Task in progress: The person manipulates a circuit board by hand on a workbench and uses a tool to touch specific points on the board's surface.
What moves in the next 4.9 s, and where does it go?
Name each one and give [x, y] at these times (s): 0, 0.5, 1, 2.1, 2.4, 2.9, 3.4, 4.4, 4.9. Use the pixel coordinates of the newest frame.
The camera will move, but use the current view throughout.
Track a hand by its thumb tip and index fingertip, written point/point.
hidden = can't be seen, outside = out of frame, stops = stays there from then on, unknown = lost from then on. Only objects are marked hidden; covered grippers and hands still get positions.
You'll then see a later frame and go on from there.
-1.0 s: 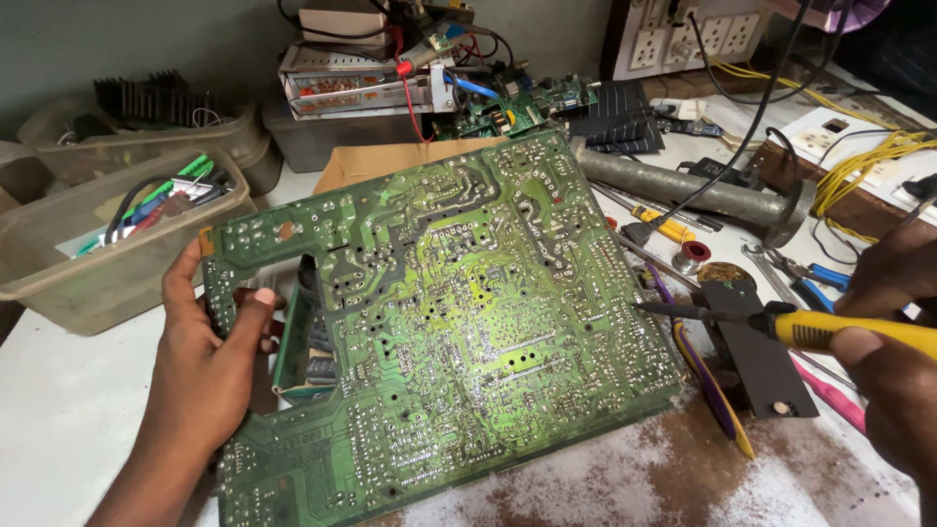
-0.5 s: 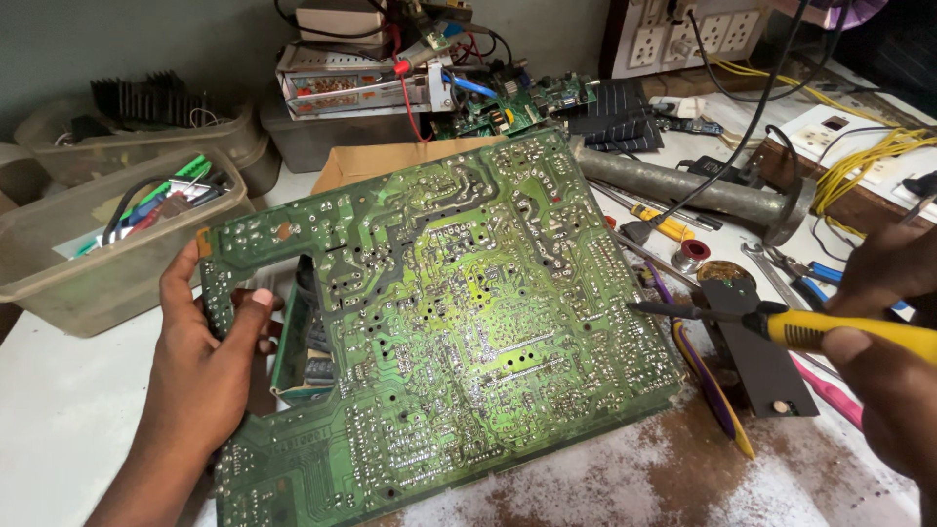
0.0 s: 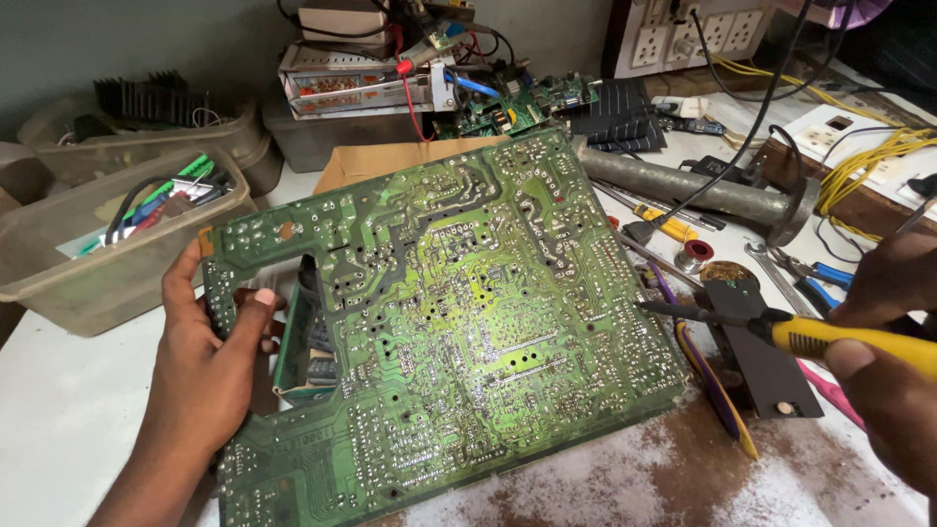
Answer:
yellow-handled soldering iron: [801, 335] [822, 322] [809, 324] [801, 321] [806, 325] [798, 321] [805, 326] [822, 326] [831, 339]
right hand: [829, 342]/[853, 331] [853, 335]/[874, 340] [831, 324]/[860, 333] [833, 327]/[860, 330] [835, 326]/[853, 329] [839, 328]/[857, 325] [837, 324]/[857, 332] [847, 327]/[869, 350] [859, 314]/[875, 343]

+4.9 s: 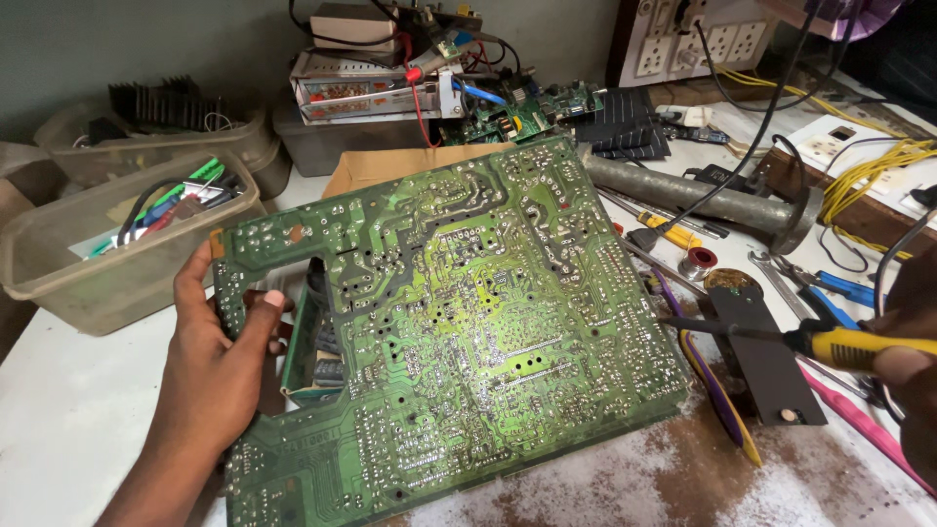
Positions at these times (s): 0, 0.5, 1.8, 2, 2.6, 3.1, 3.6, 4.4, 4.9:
yellow-handled soldering iron: [837, 347] [892, 273] [843, 258] [840, 258] [840, 257] [853, 272] [856, 276] [858, 279] [865, 305]
right hand: [865, 323]/[882, 352] outside [885, 220]/[882, 239] [886, 218]/[880, 235] [893, 223]/[885, 232] [926, 233]/[898, 259] [928, 242]/[910, 262] [917, 261]/[921, 276] [915, 277]/[908, 274]

